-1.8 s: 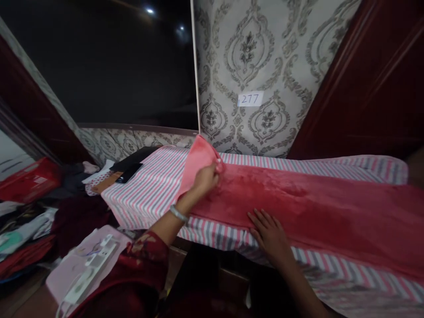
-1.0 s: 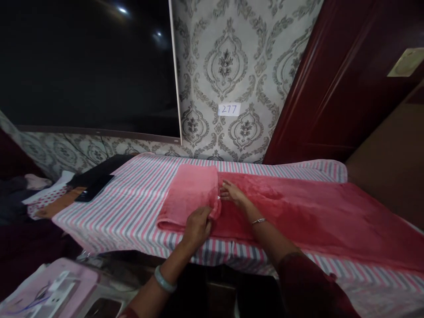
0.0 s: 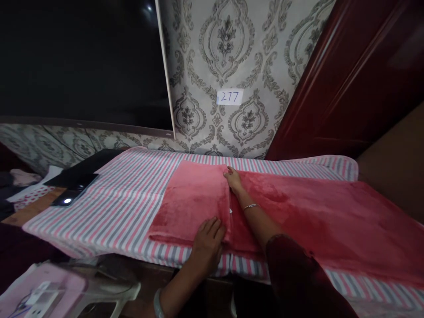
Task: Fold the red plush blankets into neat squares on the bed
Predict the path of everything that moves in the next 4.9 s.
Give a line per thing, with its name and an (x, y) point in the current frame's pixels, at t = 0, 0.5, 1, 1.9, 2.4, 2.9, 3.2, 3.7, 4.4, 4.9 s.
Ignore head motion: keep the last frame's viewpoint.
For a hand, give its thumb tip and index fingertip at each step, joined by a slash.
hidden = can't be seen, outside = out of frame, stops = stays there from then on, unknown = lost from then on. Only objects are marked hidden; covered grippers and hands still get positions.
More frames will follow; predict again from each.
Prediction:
red plush blanket: (282, 216) (284, 216) (283, 225) (277, 221) (277, 221) (277, 221) (275, 209) (267, 207) stops
left hand: (216, 241)/(227, 228) (219, 242)/(229, 229) (191, 221)/(187, 206) (193, 206)/(190, 189) (184, 199)/(181, 185) (179, 178)/(175, 177) (184, 168)/(180, 167) (188, 163)/(184, 163) stops
right hand: (223, 173)/(226, 166) (224, 178)/(226, 168) (209, 198)/(213, 183) (202, 206)/(206, 189) (203, 205)/(207, 188) (214, 193)/(216, 180) (213, 177)/(215, 167) stops

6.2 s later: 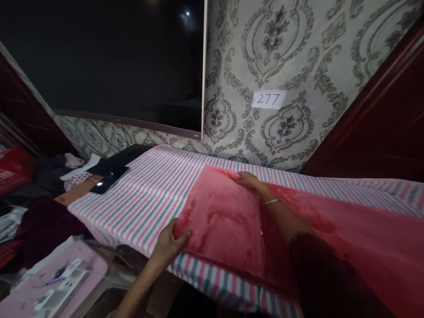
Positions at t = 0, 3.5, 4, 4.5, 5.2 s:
red plush blanket: (308, 225) (219, 192) (225, 198) (233, 209) (221, 191)
right hand: (236, 182)/(237, 180) outside outside unknown

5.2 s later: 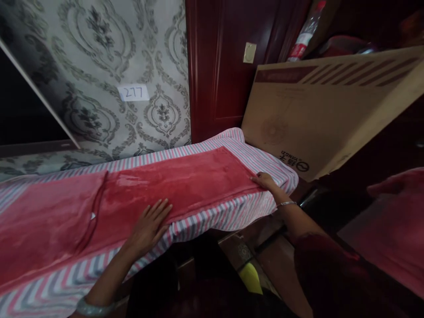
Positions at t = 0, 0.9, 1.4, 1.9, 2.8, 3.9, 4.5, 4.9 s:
red plush blanket: (142, 194) (105, 212) (112, 213) (97, 213) (111, 212) stops
left hand: (168, 225)/(172, 207) (153, 187)/(157, 188) (159, 176)/(151, 169) unknown
right hand: (251, 178)/(254, 179) (175, 184)/(173, 177) (175, 220)/(166, 204) (149, 222)/(136, 214) (196, 201)/(191, 197) (195, 199)/(191, 199) (204, 203)/(197, 203) (206, 205)/(197, 206)

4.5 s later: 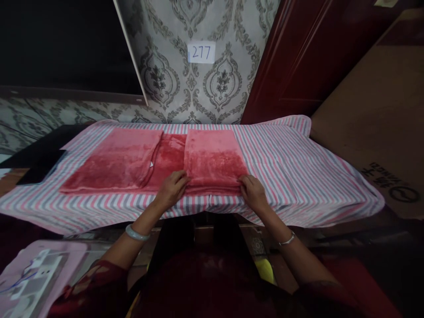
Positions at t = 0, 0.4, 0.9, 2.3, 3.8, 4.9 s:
left hand: (186, 183)/(190, 181) (185, 188)/(190, 184) (183, 190)/(189, 184) (187, 145)/(190, 137) (186, 188)/(191, 176) (181, 187)/(186, 182)
right hand: (242, 185)/(235, 182) (244, 187)/(235, 185) (202, 190)/(195, 177) (196, 190)/(186, 182) (228, 187)/(224, 176) (227, 188)/(223, 178)

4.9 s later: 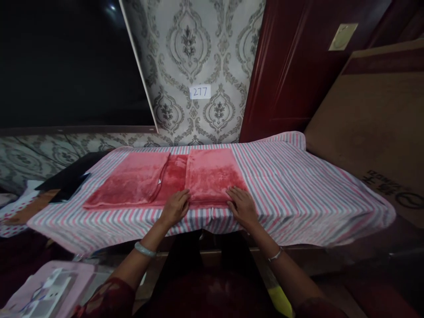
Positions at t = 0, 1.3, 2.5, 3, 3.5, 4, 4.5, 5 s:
left hand: (187, 201)/(191, 197) (192, 151)/(191, 150) (204, 162)/(199, 156) (205, 163)/(199, 157) (204, 162)/(201, 157) (202, 206)/(204, 189) (203, 207)/(204, 190) (201, 206)/(198, 191)
right hand: (229, 201)/(225, 192) (193, 201)/(190, 188) unknown

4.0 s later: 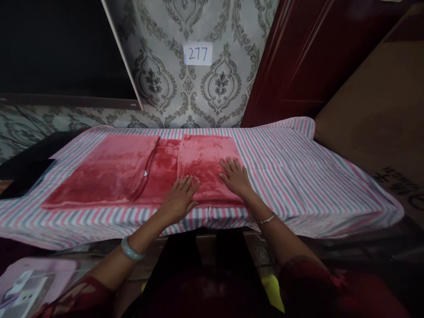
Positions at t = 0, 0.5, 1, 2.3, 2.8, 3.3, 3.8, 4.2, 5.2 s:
left hand: (196, 203)/(199, 184) (197, 205)/(199, 185) (195, 204)/(192, 186) (184, 185)/(179, 170) (178, 155)/(178, 153) (186, 137)/(182, 133) (187, 141)/(182, 137) (185, 169)/(178, 152) (180, 181)/(174, 164)
right hand: (219, 174)/(220, 162) (221, 175)/(220, 164) (220, 175)/(220, 164) (218, 175)/(219, 164) (209, 178)/(210, 166) (209, 178)/(210, 165) (210, 177)/(210, 165) (210, 177)/(211, 165) (197, 194)/(196, 178)

